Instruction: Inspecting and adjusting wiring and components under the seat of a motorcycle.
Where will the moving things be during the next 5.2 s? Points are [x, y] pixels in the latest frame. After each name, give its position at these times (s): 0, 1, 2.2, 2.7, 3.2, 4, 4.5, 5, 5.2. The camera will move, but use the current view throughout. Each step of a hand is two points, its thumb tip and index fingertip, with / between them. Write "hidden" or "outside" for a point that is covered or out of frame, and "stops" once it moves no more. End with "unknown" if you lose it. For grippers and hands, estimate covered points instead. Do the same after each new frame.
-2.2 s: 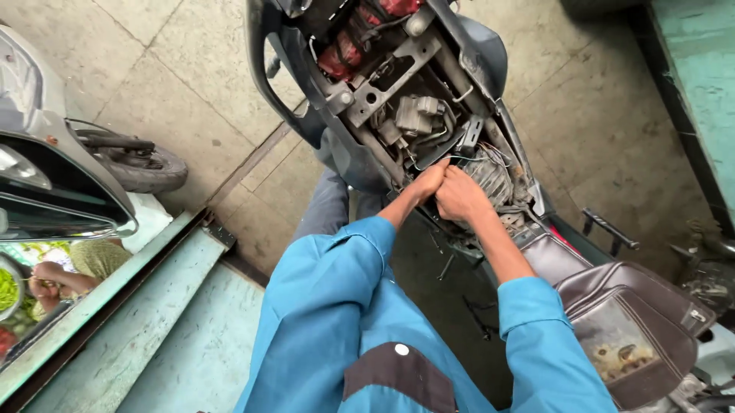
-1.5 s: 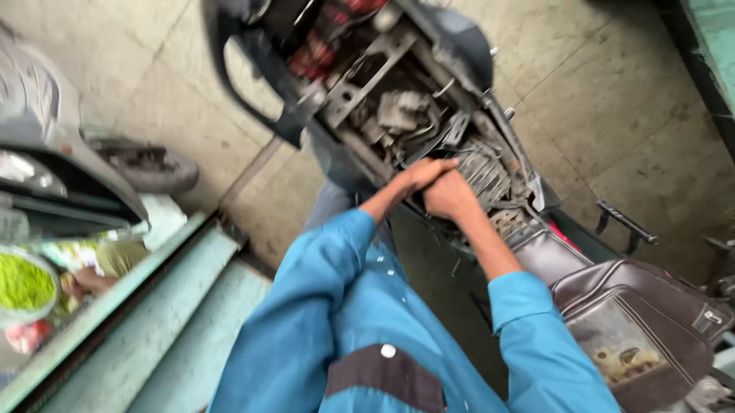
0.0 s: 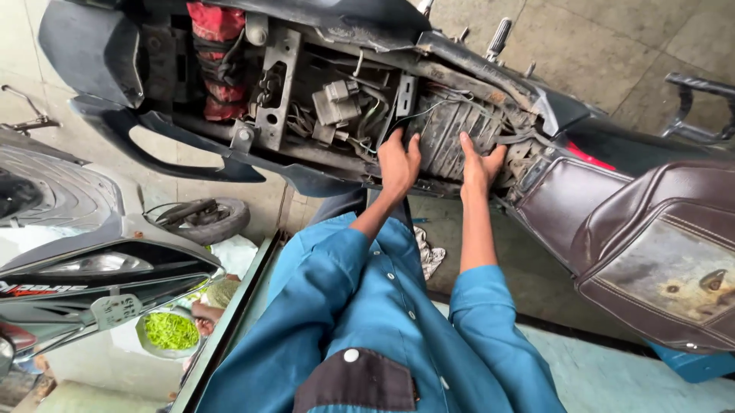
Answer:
dusty ribbed plastic air filter box: [452, 138] [451, 122] hidden [490, 119] [489, 131] [518, 116] [523, 116] [508, 119] [506, 114]
left hand: [414, 132]/[402, 130] [410, 129]/[398, 113] [466, 89]/[464, 93] [468, 99]/[460, 102] unknown
right hand: [458, 136]/[501, 141] [479, 129]/[487, 122] [449, 115]/[458, 110] [478, 121]/[484, 116] [514, 143]/[525, 134] [553, 104]/[528, 125] [521, 123]/[543, 131] [526, 125]/[536, 144] [530, 125]/[536, 144]

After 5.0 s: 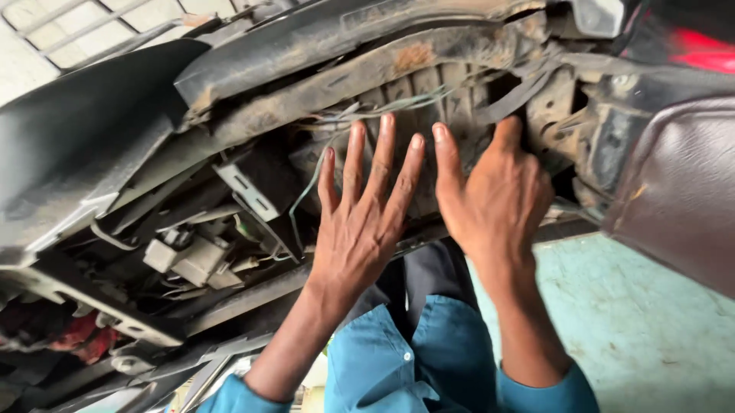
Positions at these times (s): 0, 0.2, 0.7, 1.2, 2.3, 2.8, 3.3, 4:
dusty ribbed plastic air filter box: [396, 149] [380, 152] [371, 168] [366, 170] [388, 163] [378, 162] [390, 139] [325, 203]
left hand: [389, 202]/[418, 145] [394, 225]/[428, 179] [410, 221]/[437, 164] [425, 194]/[470, 146] [444, 209]/[470, 151] [433, 209]/[446, 169] [407, 232]/[411, 189] [336, 267]/[321, 244]
right hand: [439, 132]/[496, 137] [438, 140]/[490, 145] [437, 151]/[477, 141] [479, 213]/[492, 194] [471, 235]/[458, 224] [463, 188]/[489, 151] [466, 117]/[494, 150] [453, 144]/[473, 190]

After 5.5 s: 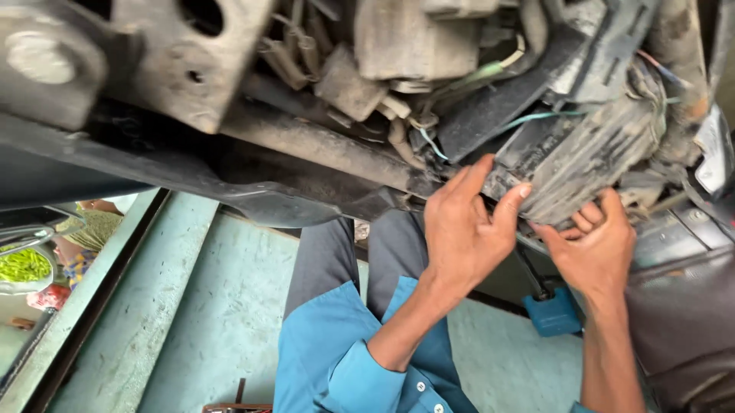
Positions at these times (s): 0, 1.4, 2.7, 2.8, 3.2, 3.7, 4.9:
dusty ribbed plastic air filter box: [586, 155] [551, 204] [511, 203] [506, 207] [529, 187] [535, 190] [564, 180]
left hand: [527, 188]/[493, 156] [503, 229]/[473, 182] [536, 218]/[512, 190] [541, 215]/[515, 187] [543, 214]/[518, 186] [543, 213]/[519, 186] [549, 213]/[523, 182]
right hand: [538, 220]/[574, 189] [479, 183]/[509, 178] [491, 228]/[467, 192] [486, 230]/[456, 199] [526, 173]/[519, 156] [509, 165]/[531, 148] [523, 145]/[525, 123]

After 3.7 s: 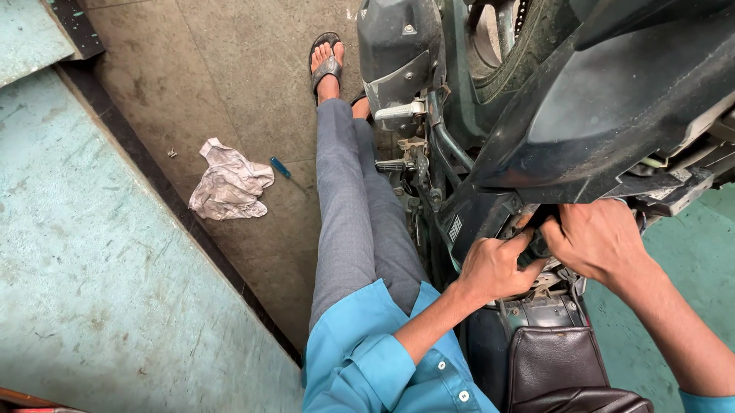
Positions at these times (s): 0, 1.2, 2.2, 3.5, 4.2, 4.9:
dusty ribbed plastic air filter box: [549, 245] [560, 249] [556, 253] [549, 263] [542, 264] [547, 278]
left hand: [542, 263]/[531, 236] [540, 265]/[531, 236] [539, 278]/[536, 248] [531, 289]/[523, 265] [523, 290]/[525, 257] [523, 303]/[529, 269]
right hand: [554, 220]/[565, 217] [546, 212]/[548, 199] [568, 223]/[561, 216] [557, 228]/[564, 229] [547, 224]/[543, 206] [556, 235]/[540, 222]

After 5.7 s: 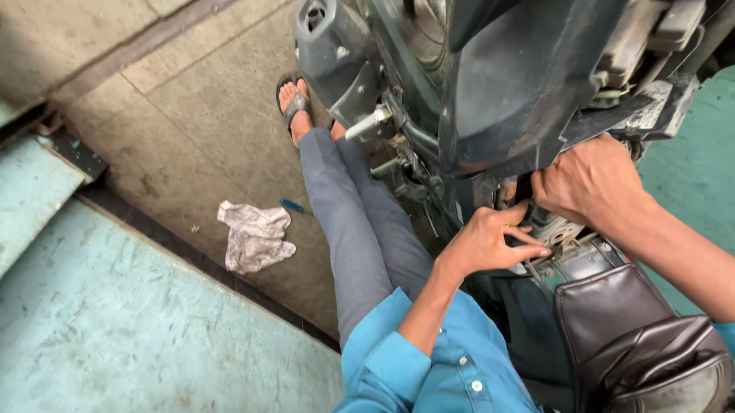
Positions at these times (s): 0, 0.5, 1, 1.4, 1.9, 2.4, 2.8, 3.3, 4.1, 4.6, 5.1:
dusty ribbed plastic air filter box: [557, 226] [555, 225] [560, 226] [558, 228] [591, 207] [651, 161] [673, 174] [629, 178] [574, 171] [578, 151] [595, 168]
left hand: [545, 253]/[532, 221] [545, 255]/[534, 219] [546, 252]/[527, 231] [548, 253]/[522, 238] [534, 239]/[525, 226] [588, 180]/[575, 167] [673, 159]/[591, 160] [646, 119]/[556, 135] [549, 98]/[536, 139] [540, 106]/[527, 129] [563, 111]/[531, 144]
right hand: [546, 179]/[569, 188] [544, 174]/[561, 176] [529, 164]/[536, 155] [531, 171]/[536, 157] [532, 194]/[548, 190] [559, 197]/[561, 177] [567, 201]/[564, 171] [549, 173]/[544, 161] [516, 182]/[511, 169] [513, 163]/[509, 150] [531, 191]/[525, 181]

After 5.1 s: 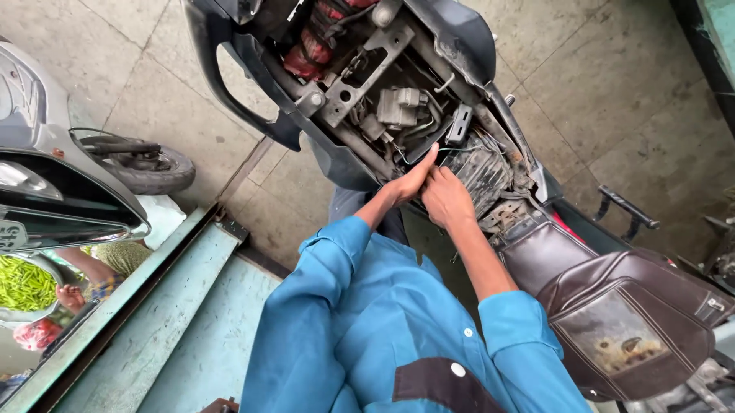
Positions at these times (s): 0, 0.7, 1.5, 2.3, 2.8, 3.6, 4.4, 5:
left hand: [435, 147]/[447, 169] [418, 161]/[444, 166] [433, 166]/[447, 163] [442, 185]/[437, 165] [448, 188]/[433, 160] [443, 191]/[424, 162] [437, 182]/[434, 175] [437, 173]/[439, 169]
right hand: [431, 197]/[431, 192] [436, 191]/[437, 179] [483, 188]/[460, 173] [480, 185]/[458, 180] [475, 185]/[456, 178] [471, 192]/[456, 183] [473, 201]/[452, 192] [473, 202]/[452, 193]

